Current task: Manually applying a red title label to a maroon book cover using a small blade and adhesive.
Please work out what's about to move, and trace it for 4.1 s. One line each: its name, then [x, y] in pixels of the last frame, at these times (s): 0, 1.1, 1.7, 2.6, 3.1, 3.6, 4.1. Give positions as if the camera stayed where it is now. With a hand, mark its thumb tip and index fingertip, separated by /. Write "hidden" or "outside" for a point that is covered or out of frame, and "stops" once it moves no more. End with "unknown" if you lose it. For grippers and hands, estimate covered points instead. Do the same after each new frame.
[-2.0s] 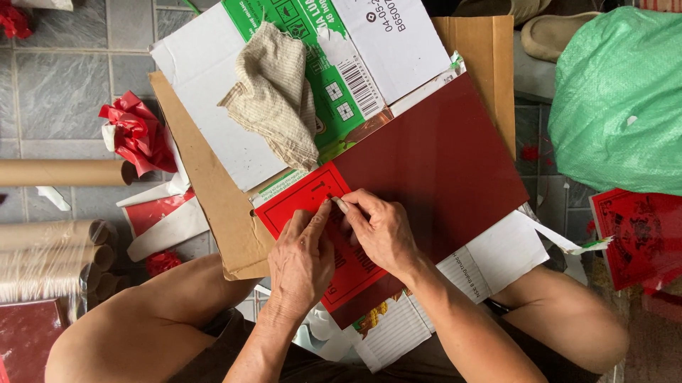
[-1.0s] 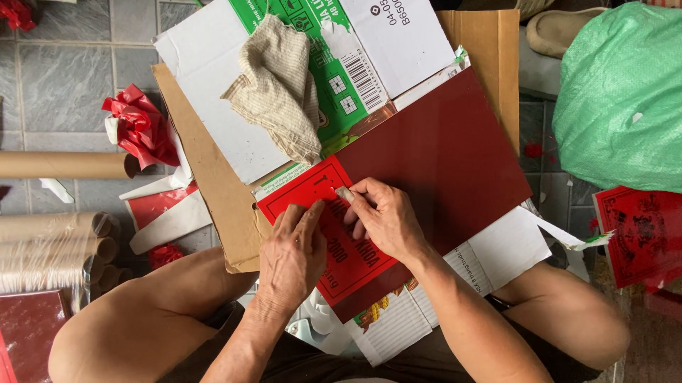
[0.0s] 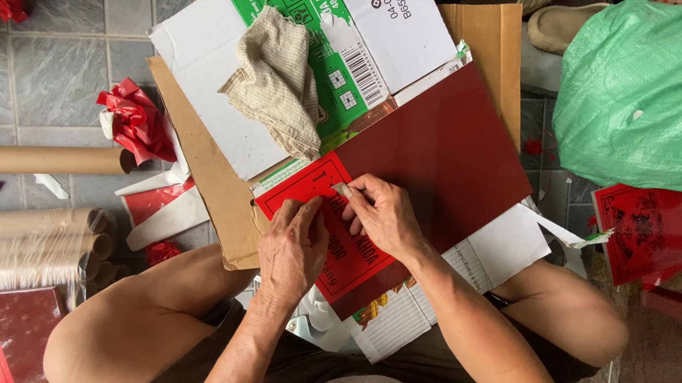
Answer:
small metal blade: [340, 188] [344, 190] [339, 188] [343, 190] [342, 190] [372, 192] hidden
left hand: [319, 221]/[319, 197] [328, 196]/[319, 194] [313, 206]/[308, 201] [317, 251]/[321, 224] [330, 250]/[332, 225] [329, 246]/[329, 220] [306, 269]/[301, 261]
right hand: [344, 189]/[343, 194] [347, 189]/[345, 192] [345, 189]/[342, 194] [346, 190]/[346, 196] [346, 191]/[343, 194] [375, 196]/[367, 197] [337, 221]/[339, 215]

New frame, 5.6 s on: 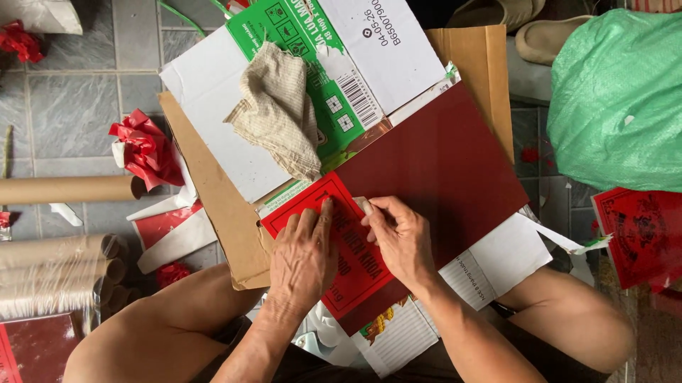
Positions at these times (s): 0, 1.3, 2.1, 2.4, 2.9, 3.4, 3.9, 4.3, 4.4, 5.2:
small metal blade: [361, 203] [339, 199] [335, 196] [333, 197] [337, 202] [336, 199] [332, 196] [332, 199] [341, 192] [355, 216]
left hand: [330, 242]/[323, 196] [329, 232]/[326, 193] [318, 226]/[317, 200] [317, 214]/[314, 194] [322, 211]/[323, 193] [317, 216]/[316, 195] [308, 216]/[308, 202] [283, 263]/[281, 252] [276, 301]/[275, 289] [288, 342]/[286, 343]
right hand: [368, 208]/[365, 205] [341, 201]/[343, 208] [342, 200]/[338, 202] [338, 200]/[336, 202] [339, 200]/[336, 205] [338, 199]/[334, 204] [338, 200]/[336, 205] [338, 199]/[337, 207] [347, 198]/[342, 203] [318, 232]/[320, 219]

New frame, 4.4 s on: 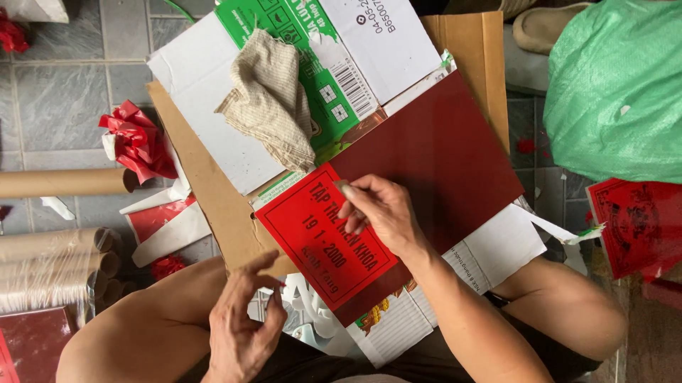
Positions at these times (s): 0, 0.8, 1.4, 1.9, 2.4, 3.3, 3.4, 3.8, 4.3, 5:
maroon book cover with red title label: [390, 196] [390, 196] [390, 196] [390, 196] [390, 196] [390, 196] [390, 196] [396, 201] [402, 184] [394, 179]
small metal blade: [342, 186] [357, 210] [367, 228] [399, 317] [384, 338] [418, 298] [422, 301] [433, 300] [464, 263] [400, 275]
left hand: [276, 297]/[275, 285] [289, 336]/[286, 337] [287, 340]/[286, 342] [303, 332]/[306, 326] [321, 341]/[322, 336] [266, 295]/[248, 258] [262, 269]/[242, 228] [263, 242]/[260, 205] [289, 285]/[281, 246] [327, 339]/[322, 305]
right hand: [348, 192]/[343, 198] [319, 227]/[321, 214] [377, 240]/[369, 235] [406, 325]/[401, 325] [385, 339]/[382, 337] [424, 296]/[414, 290] [430, 294]/[419, 288] [439, 294]/[427, 286] [473, 256]/[464, 246] [408, 283]/[400, 281]

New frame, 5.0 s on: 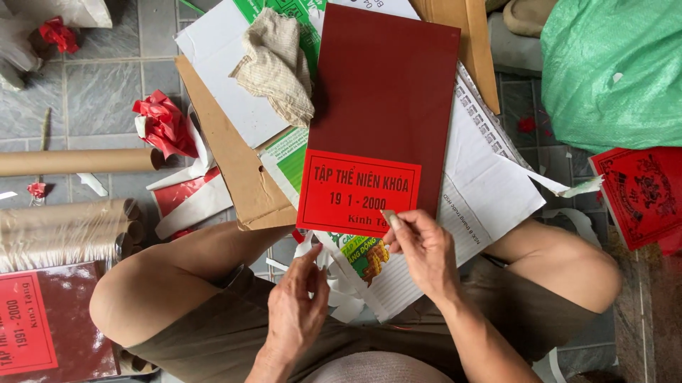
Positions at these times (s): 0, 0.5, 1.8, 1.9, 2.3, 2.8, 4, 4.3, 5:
small metal blade: [389, 216] [373, 232] hidden hidden hidden hidden [353, 194] stops
left hand: [321, 273]/[316, 242] [329, 261]/[334, 238] [311, 242]/[311, 217] [309, 241]/[309, 217] [306, 243]/[305, 225] [321, 244]/[321, 223] [341, 238]/[339, 199] [344, 236]/[340, 194] [339, 238]/[339, 202]
right hand: [396, 223]/[390, 222] [377, 236]/[373, 238] [347, 222]/[352, 217] [348, 233]/[352, 230] [350, 229]/[354, 227] [350, 228]/[353, 223] [358, 197]/[360, 202] [356, 195]/[360, 200] [356, 198]/[354, 202]

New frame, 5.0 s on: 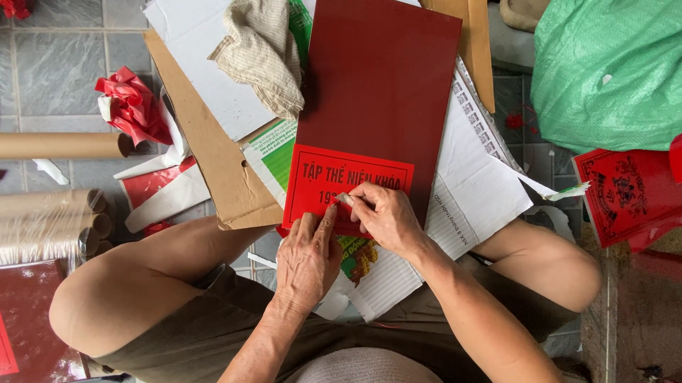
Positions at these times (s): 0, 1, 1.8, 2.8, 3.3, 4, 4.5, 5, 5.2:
left hand: [331, 242]/[332, 204] [330, 237]/[331, 206] [331, 231]/[329, 204] [331, 218]/[331, 204] [330, 219]/[330, 207] [327, 230]/[327, 218] [324, 236]/[316, 238] [345, 256]/[345, 242] [343, 254]/[342, 242]

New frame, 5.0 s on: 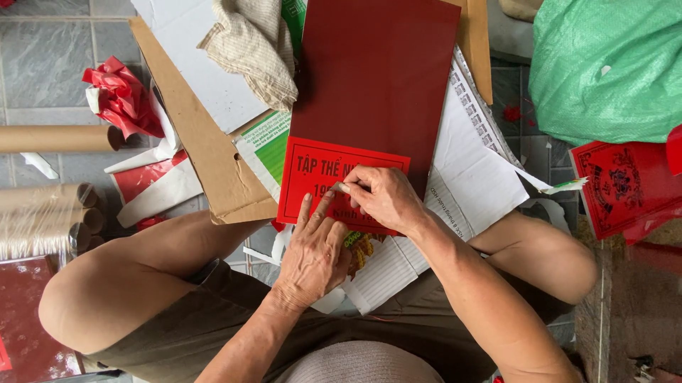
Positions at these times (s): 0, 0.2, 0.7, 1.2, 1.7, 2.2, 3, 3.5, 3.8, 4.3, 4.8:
small metal blade: [340, 187] [341, 188] [358, 171] [353, 211] hidden hidden [389, 242] [336, 195] [290, 126] [286, 163] [302, 246]
left hand: [341, 250]/[342, 236] [340, 248]/[338, 235] [345, 248]/[343, 231] [306, 275]/[310, 258] [290, 262]/[289, 245] [283, 248]/[281, 230] [281, 243]/[276, 250] [274, 240]/[269, 248] [277, 250]/[269, 230] [264, 241]/[264, 224] [239, 209]/[233, 192]
right hand: [344, 186]/[346, 192] [343, 187]/[345, 192] [365, 176]/[359, 181] [357, 212]/[358, 209] [337, 224]/[341, 220] [351, 262]/[355, 261] [395, 249]/[399, 243] [345, 206]/[347, 191] [295, 128]/[300, 134] [290, 156]/[295, 165] [309, 255]/[306, 259]

